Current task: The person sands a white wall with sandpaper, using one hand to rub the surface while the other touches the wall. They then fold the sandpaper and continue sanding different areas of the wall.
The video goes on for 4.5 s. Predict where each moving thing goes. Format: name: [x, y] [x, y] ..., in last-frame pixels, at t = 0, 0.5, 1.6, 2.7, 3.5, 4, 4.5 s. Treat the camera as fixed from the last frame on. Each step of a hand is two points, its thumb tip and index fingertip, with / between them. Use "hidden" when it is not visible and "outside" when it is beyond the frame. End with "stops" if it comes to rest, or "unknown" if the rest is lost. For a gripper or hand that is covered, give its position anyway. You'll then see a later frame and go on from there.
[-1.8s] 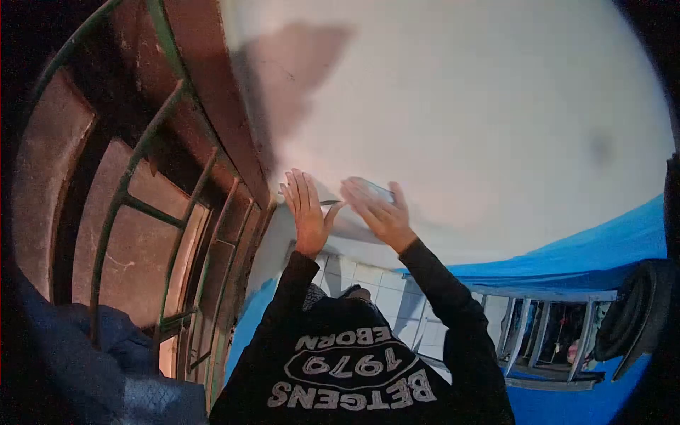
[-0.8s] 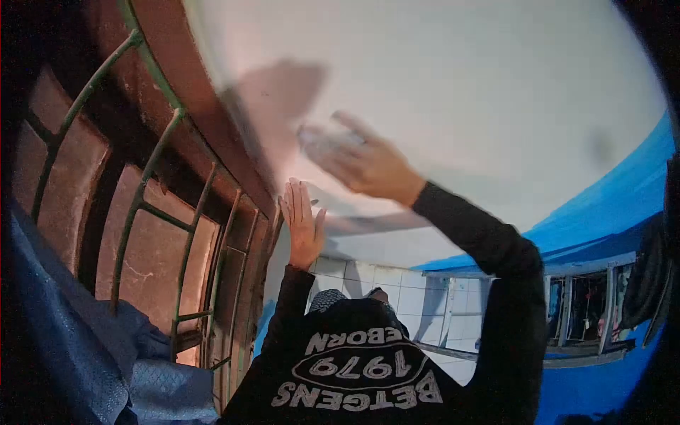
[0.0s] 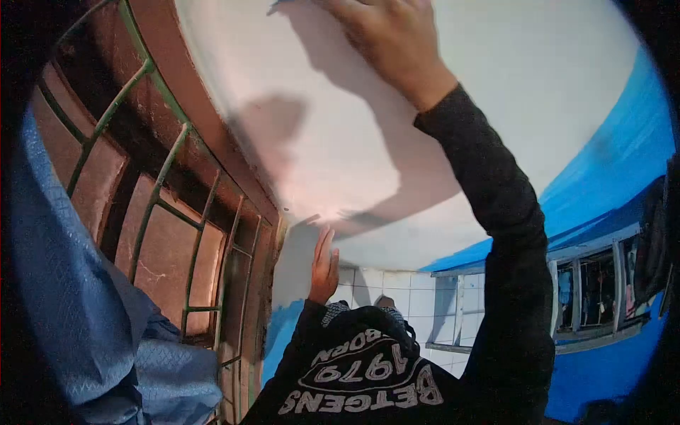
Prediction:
folded pale sandpaper: [289, 4] [302, 139] [329, 171] [287, 70] [322, 176] [331, 211] [339, 200]
left hand: [335, 250]/[330, 231] [342, 285]/[335, 268] [372, 315]/[367, 298] [346, 189]/[302, 168] [320, 207]/[290, 175] [323, 225]/[316, 203] [326, 202]/[334, 193]
right hand: [305, 18]/outside [306, 158]/[290, 152] [333, 188]/[314, 178] [298, 100]/[274, 69] [330, 192]/[311, 175] [328, 214]/[326, 192] [336, 197]/[342, 183]

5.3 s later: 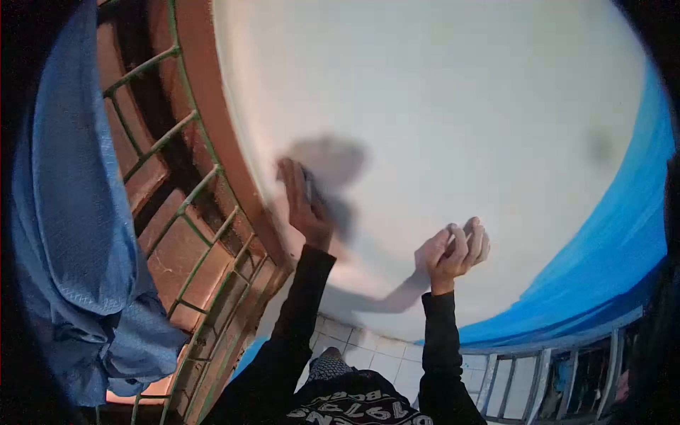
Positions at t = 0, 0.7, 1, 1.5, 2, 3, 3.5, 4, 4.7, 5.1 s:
folded pale sandpaper: [304, 186] [286, 191] [272, 152] [297, 154] [299, 166] [287, 101] [298, 146] [277, 111] [285, 141] [304, 203]
left hand: [312, 182]/[296, 159] [296, 197]/[287, 192] [300, 190]/[293, 183] [303, 170]/[292, 149] [312, 173]/[297, 153] [278, 117]/[281, 92] [302, 141]/[296, 118] [279, 118]/[277, 78] [295, 152]/[279, 134] [304, 213]/[299, 186]
right hand: [447, 232]/[454, 226] [447, 234]/[452, 226] [445, 234]/[451, 228] [447, 234]/[451, 229] [444, 236]/[451, 229] [442, 234]/[448, 229] [441, 233]/[446, 230] [437, 234]/[444, 231] stops

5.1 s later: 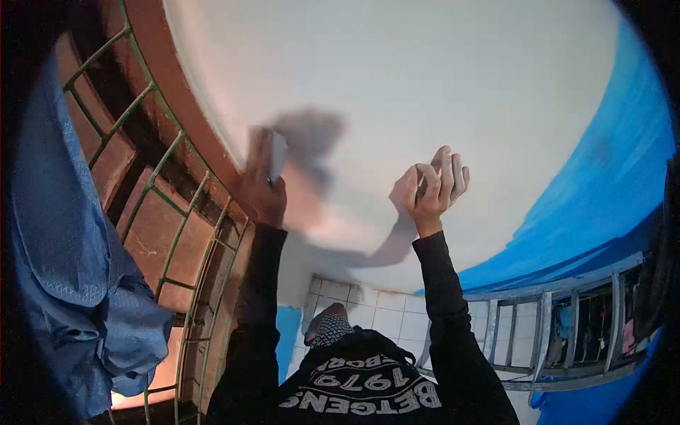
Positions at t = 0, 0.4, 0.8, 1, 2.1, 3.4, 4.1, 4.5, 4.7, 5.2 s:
folded pale sandpaper: [273, 154] [280, 138] [237, 105] [272, 121] [264, 109] [268, 127] [285, 160] [261, 110] [275, 166] [288, 168]
left hand: [275, 164]/[266, 137] [281, 139]/[274, 119] [249, 119]/[239, 90] [271, 134]/[264, 103] [262, 140]/[252, 112] [264, 145]/[259, 120] [272, 176]/[278, 145] [262, 138]/[257, 113] [272, 182]/[270, 156] [279, 184]/[287, 159]
right hand: [413, 171]/[420, 166] [414, 171]/[419, 167] [413, 171]/[420, 167] [413, 172]/[419, 168] [405, 190]/[408, 176] [450, 146]/[457, 127] [437, 146]/[450, 127] [434, 145]/[449, 127] [432, 148]/[448, 129] [437, 153]/[447, 131]

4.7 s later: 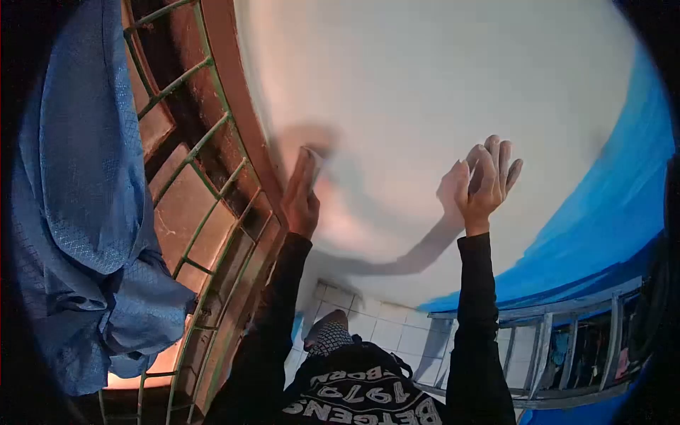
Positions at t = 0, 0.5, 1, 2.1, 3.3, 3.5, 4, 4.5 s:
folded pale sandpaper: [314, 163] [327, 166] [348, 231] [358, 268] [362, 269] [358, 265] [343, 246] [339, 175]
left hand: [309, 178]/[312, 152] [315, 181]/[327, 157] [343, 238]/[345, 230] [353, 260]/[353, 259] [350, 266]/[357, 263] [348, 267]/[353, 261] [335, 248]/[341, 243] [309, 225]/[324, 220]
right hand: [465, 162]/[480, 146] [468, 167]/[479, 147] [354, 231]/[356, 225] [361, 264]/[357, 271] [358, 268]/[370, 275] [354, 268]/[372, 273] [346, 254]/[340, 242] [343, 198]/[326, 169]

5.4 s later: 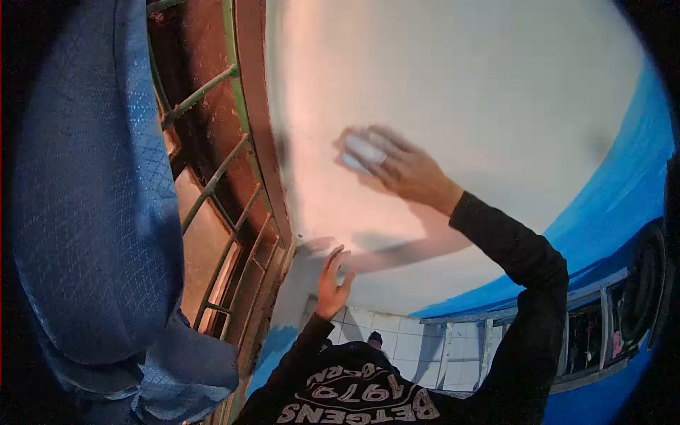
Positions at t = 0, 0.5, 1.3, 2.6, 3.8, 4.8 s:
folded pale sandpaper: [361, 153] [352, 167] [359, 178] [368, 185] [358, 176] [361, 143]
small thin dark metal tool: hidden hidden hidden [323, 184] [329, 180] [327, 223]
left hand: [354, 271]/[347, 254] [393, 259]/[398, 231] [339, 203]/[337, 193] [345, 176]/[345, 184] [341, 171]/[349, 178] [335, 210]/[346, 215]
right hand: [366, 179]/[344, 154] [367, 179]/[342, 151] [368, 196]/[351, 183] [386, 197]/[356, 196] [379, 183]/[369, 179] [373, 156]/[346, 134]

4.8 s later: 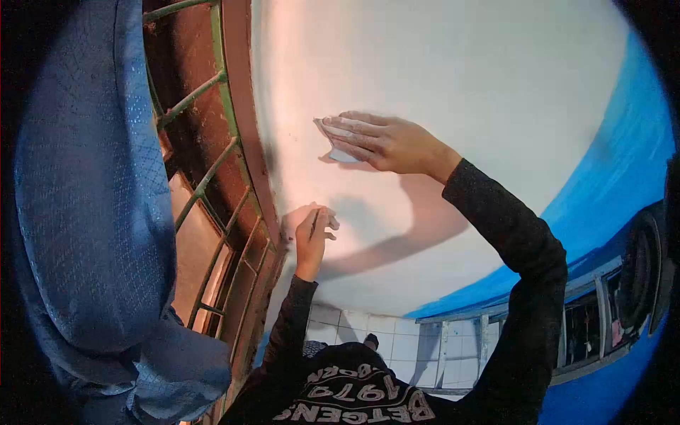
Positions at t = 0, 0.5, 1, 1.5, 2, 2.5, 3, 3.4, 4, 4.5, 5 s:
folded pale sandpaper: [342, 143] [355, 101] [352, 163] [364, 134] [379, 79] [316, 110] [313, 150] [309, 141] [337, 54] [316, 98] [306, 139]
small thin dark metal tool: [314, 223] [323, 240] hidden hidden hidden hidden hidden hidden hidden hidden hidden
left hand: [321, 209]/[333, 215] [332, 238]/[336, 237] [351, 252]/[344, 230] [367, 263]/[360, 230] [366, 270]/[359, 236] [384, 272]/[382, 239] [382, 274]/[380, 242] [388, 274]/[383, 249] [395, 278]/[387, 255] [394, 277]/[391, 254] [392, 283]/[394, 263]
right hand: [354, 156]/[328, 135] [363, 136]/[350, 91] [361, 180]/[344, 142] [371, 159]/[359, 125] [391, 106]/[376, 75] [328, 145]/[314, 102] [326, 167]/[306, 138] [321, 161]/[297, 130] [340, 102]/[326, 57] [324, 125]/[311, 90] [321, 157]/[304, 121]

